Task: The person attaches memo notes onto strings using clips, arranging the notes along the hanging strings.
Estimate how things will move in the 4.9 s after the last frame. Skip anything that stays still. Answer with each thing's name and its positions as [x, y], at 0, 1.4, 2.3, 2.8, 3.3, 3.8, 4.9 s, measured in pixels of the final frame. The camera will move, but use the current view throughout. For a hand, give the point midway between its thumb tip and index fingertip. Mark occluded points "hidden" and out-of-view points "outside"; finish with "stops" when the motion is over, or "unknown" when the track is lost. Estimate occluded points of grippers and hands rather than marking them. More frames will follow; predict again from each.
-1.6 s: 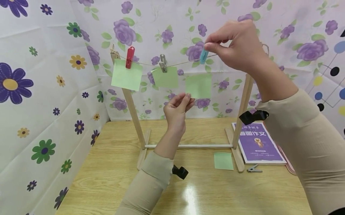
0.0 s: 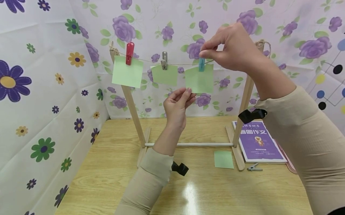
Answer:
green memo note: [199, 79] [198, 79] [200, 72] stops
green memo note: [224, 159] [224, 159] [224, 159] [224, 159] [224, 159] [224, 159] [215, 168]
gray clip: [254, 168] [254, 168] [254, 168] [254, 168] [254, 168] [255, 168] [260, 173]
left hand: [187, 90] [187, 89] [189, 88] [190, 96] [205, 134] [218, 153] [207, 164]
right hand: [198, 55] [198, 44] [225, 109] [232, 134] [242, 159] [251, 171] [258, 173]

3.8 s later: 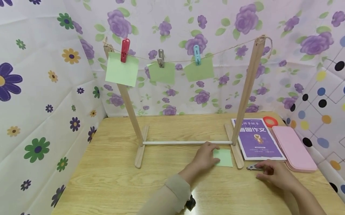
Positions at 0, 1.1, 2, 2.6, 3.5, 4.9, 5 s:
green memo note: [223, 158] [214, 167] [210, 150] [211, 144] [215, 117] [234, 85] [234, 83]
gray clip: [254, 168] [259, 172] [256, 155] [259, 143] [264, 123] [252, 31] [250, 31]
left hand: [217, 152] [206, 163] [204, 150] [203, 145] [205, 122] [221, 95] [221, 93]
right hand: [251, 169] [258, 172] [256, 151] [261, 142] [266, 119] [258, 22] [255, 20]

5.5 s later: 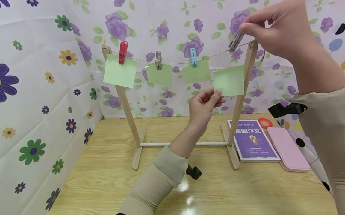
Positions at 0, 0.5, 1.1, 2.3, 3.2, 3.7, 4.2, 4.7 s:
green memo note: [229, 81] [228, 79] [229, 77] [230, 76] [230, 76] [231, 76] [226, 73] [225, 69]
gray clip: [236, 41] [235, 47] [235, 52] [236, 54] [235, 54] [236, 54] [234, 51] [231, 48]
right hand: [237, 29] [236, 36] [235, 41] [235, 44] [233, 49] [233, 51] [234, 48] [230, 44]

